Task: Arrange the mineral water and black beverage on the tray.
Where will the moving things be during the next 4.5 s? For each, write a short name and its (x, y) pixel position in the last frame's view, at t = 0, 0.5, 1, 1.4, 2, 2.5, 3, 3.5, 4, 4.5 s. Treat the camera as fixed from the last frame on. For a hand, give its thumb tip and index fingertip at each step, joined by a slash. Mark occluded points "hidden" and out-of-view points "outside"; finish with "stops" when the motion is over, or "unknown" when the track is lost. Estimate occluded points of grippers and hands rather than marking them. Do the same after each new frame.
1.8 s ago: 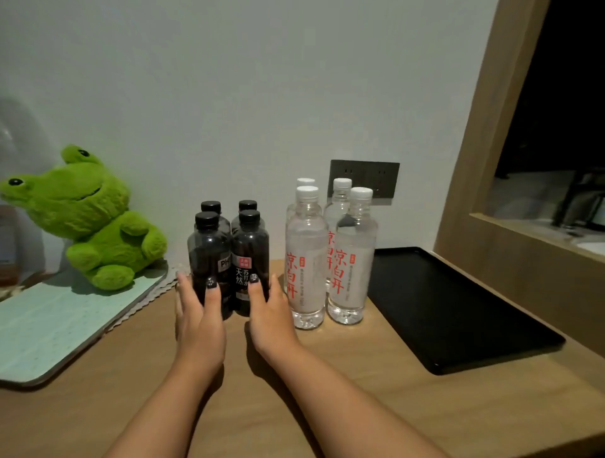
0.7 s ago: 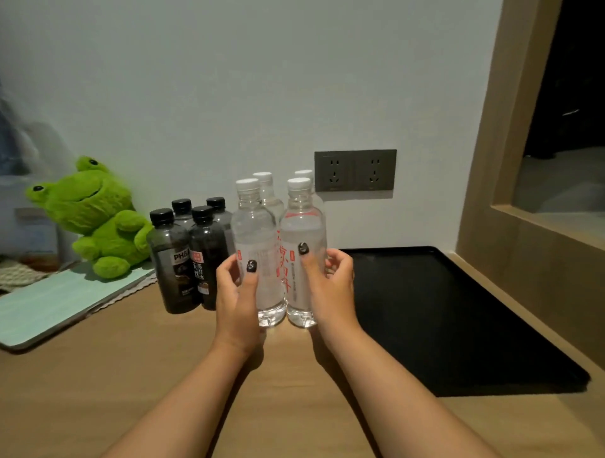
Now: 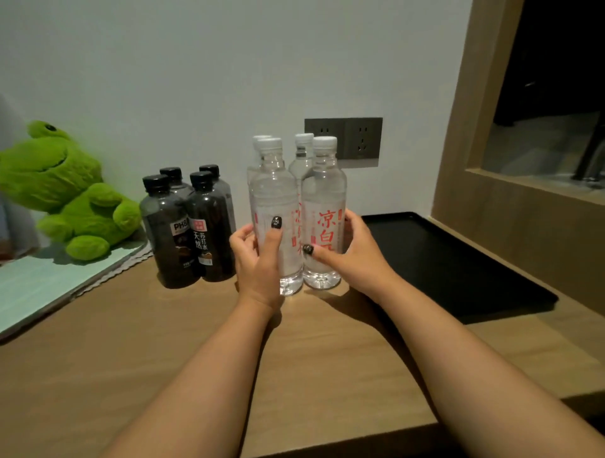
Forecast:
clear water bottle with white cap: (323, 215) (351, 192) (377, 195) (369, 186) stops
clear water bottle with white cap: (275, 218) (284, 219) (292, 217) (303, 211) (304, 210) (305, 213) (317, 214) (340, 196) (399, 196) (400, 185)
left hand: (286, 225)/(258, 224) (298, 230)/(284, 222) (302, 227)/(292, 215) (312, 225)/(299, 208) (317, 227)/(305, 214) (327, 245)/(304, 220) (320, 249)/(305, 223) (321, 235)/(302, 217) (385, 283)/(341, 223) (369, 279)/(345, 245)
right hand: (306, 249)/(332, 208) (341, 229)/(363, 184) (362, 222)/(379, 197) (358, 217)/(374, 198) (356, 225)/(372, 206) (360, 202)/(378, 185) (326, 263)/(322, 229) (335, 242)/(342, 207) (387, 233)/(401, 207) (383, 224)/(405, 213)

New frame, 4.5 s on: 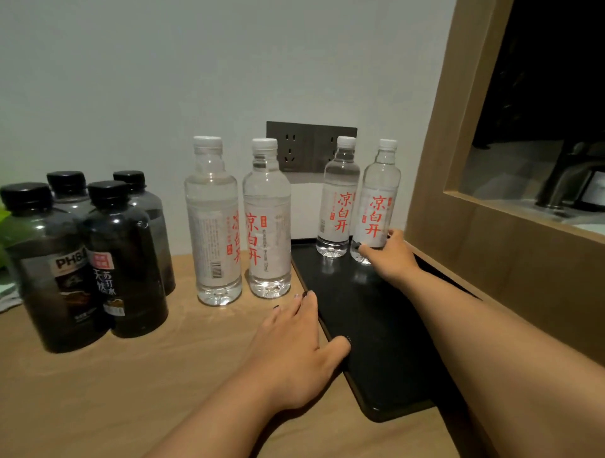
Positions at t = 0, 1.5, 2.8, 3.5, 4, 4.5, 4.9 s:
clear water bottle with white cap: (378, 204) (386, 192) stops
clear water bottle with white cap: (214, 223) (214, 223) (250, 237) (327, 182) (370, 218) (359, 212) (355, 209)
left hand: (345, 328)/(314, 278) (255, 278)/(199, 243) (270, 277)/(244, 257) (235, 247)/(230, 228) (265, 276)/(220, 237) (263, 277)/(243, 248) (271, 282)/(254, 253)
right hand: (357, 248)/(381, 235) (348, 252)/(392, 221) (240, 308)/(280, 229) (297, 252)/(325, 209) (346, 265)/(376, 237) (337, 256)/(365, 233) (335, 253)/(359, 233)

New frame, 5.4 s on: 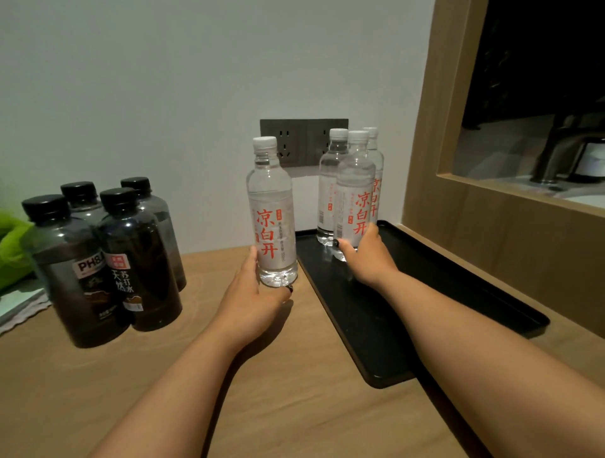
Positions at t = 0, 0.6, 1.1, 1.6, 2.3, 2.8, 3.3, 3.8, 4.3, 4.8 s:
clear water bottle with white cap: (272, 213) (271, 214) (280, 215) (310, 192) (410, 211) (394, 197) (390, 195) stops
left hand: (293, 288)/(262, 237) (286, 286)/(260, 243) (246, 254)/(255, 248) (261, 238)/(279, 228) (352, 312)/(322, 271) (353, 314)/(316, 270) (354, 314)/(318, 270) (333, 290)/(308, 256) (248, 288)/(237, 254) (86, 289)/outside
right hand: (338, 241)/(360, 223) (329, 238)/(353, 195) (270, 263)/(295, 223) (291, 243)/(318, 208) (393, 253)/(413, 225) (385, 234)/(403, 211) (378, 247)/(390, 218) (382, 248)/(421, 215) (317, 326)/(314, 273) (181, 331)/(195, 282)

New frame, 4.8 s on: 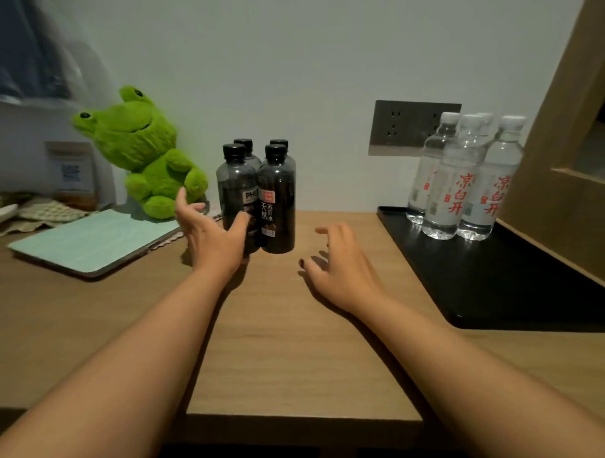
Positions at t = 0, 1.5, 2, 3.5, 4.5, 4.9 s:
black beverage bottle: (276, 200) (365, 259) (493, 225) (472, 205) (484, 199) (484, 199)
black beverage bottle: (238, 199) (295, 241) (354, 237) (386, 204) (393, 202) (397, 205)
left hand: (246, 211)/(185, 188) (304, 296)/(289, 242) (380, 289)/(343, 223) (405, 248)/(373, 215) (418, 250)/(381, 237) (410, 267)/(395, 236)
right hand: (305, 253)/(317, 221) (344, 301)/(366, 249) (451, 256)/(479, 217) (446, 242)/(480, 214) (507, 185)/(513, 168) (384, 226)/(424, 194)

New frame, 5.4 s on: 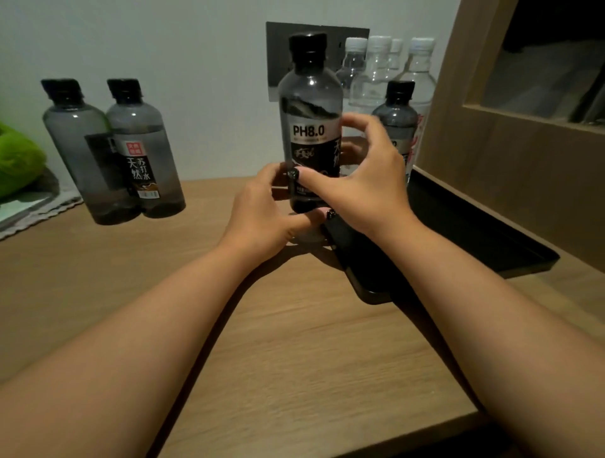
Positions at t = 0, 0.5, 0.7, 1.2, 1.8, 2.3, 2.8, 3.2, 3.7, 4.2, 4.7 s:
black beverage bottle: (397, 130) (397, 130) (397, 130) (397, 146) (380, 147) (370, 149) (379, 149) (377, 149) (379, 149) stops
black beverage bottle: (311, 128) (474, 72) (525, 90) (448, 148) (422, 145) stops
left hand: (326, 214)/(303, 170) (310, 208)/(286, 155) (315, 207)/(314, 171) (401, 177)/(365, 143) (403, 197)/(360, 169) (385, 195)/(347, 171) (392, 201)/(353, 169) (386, 197)/(351, 165) (390, 198)/(353, 164) (318, 196)/(272, 138) (161, 239)/(101, 196)
right hand: (297, 166)/(335, 115) (434, 93)/(474, 80) (490, 104)/(526, 95) (426, 170)/(460, 146) (401, 201)/(439, 167) (401, 195)/(431, 167) (399, 200)/(424, 172) (403, 201)/(430, 175) (401, 200)/(425, 173) (402, 210)/(464, 150) (237, 252)/(272, 191)

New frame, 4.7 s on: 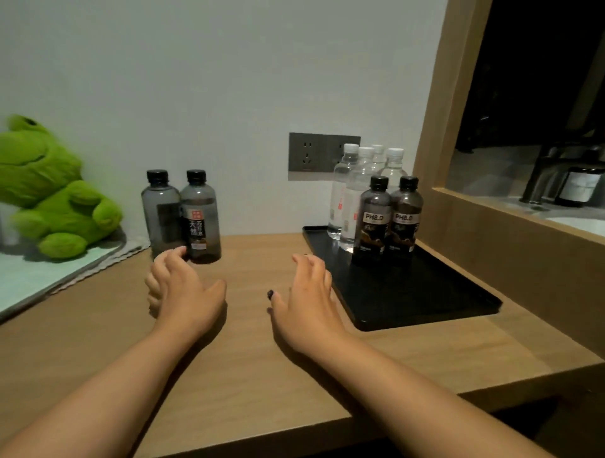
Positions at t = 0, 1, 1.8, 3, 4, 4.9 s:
black beverage bottle: (200, 217) (207, 218) (249, 242) (410, 227) (393, 230) (398, 232)
black beverage bottle: (164, 215) (169, 216) (203, 240) stops
left hand: (217, 278)/(181, 246) (188, 245)/(168, 227) (203, 229)/(195, 242) (331, 271)/(315, 233) (360, 249)/(354, 223) (334, 231)/(347, 235)
right hand: (273, 289)/(298, 247) (212, 251)/(220, 224) (232, 278)/(247, 241) (382, 248)/(403, 225) (373, 253)/(410, 233) (389, 253)/(423, 231)

